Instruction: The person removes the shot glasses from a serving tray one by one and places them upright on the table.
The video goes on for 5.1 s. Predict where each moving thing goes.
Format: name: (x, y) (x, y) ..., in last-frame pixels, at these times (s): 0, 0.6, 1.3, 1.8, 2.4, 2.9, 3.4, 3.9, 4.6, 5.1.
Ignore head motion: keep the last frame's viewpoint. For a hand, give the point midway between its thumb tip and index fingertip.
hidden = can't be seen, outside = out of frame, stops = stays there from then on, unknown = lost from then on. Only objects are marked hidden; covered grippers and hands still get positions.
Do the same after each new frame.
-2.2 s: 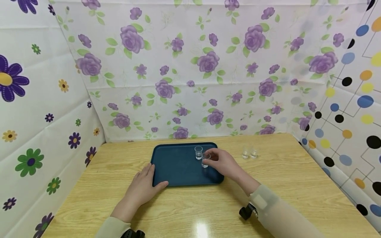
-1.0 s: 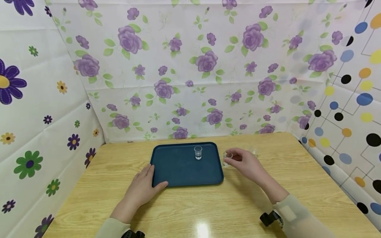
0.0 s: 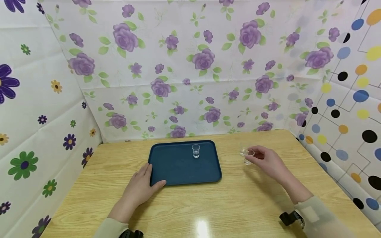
right hand: (243, 152) (244, 155) (243, 156) (243, 157) (244, 153) (241, 146) (229, 142) (214, 142) (199, 142) (193, 146)

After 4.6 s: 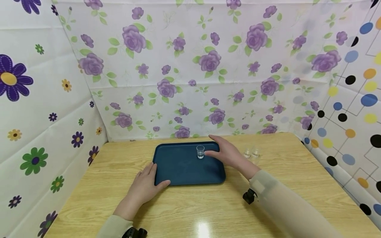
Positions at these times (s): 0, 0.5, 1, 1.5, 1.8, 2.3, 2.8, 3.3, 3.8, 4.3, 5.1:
clear shot glass: (201, 152) (201, 152) (200, 152) (200, 152) (200, 153) (200, 155) (202, 156) (208, 156) (215, 159) (224, 160) (240, 158)
right hand: (204, 143) (198, 147) (196, 148) (195, 149) (195, 149) (195, 152) (197, 153) (202, 154) (209, 156) (218, 155) (234, 153)

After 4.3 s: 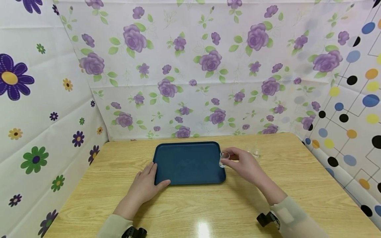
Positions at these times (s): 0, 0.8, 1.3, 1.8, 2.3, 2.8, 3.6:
clear shot glass: (224, 160) (241, 159) (254, 154) (266, 152) (269, 156) (267, 161) (264, 162)
right hand: (218, 155) (235, 153) (247, 149) (258, 146) (261, 151) (260, 156) (257, 158)

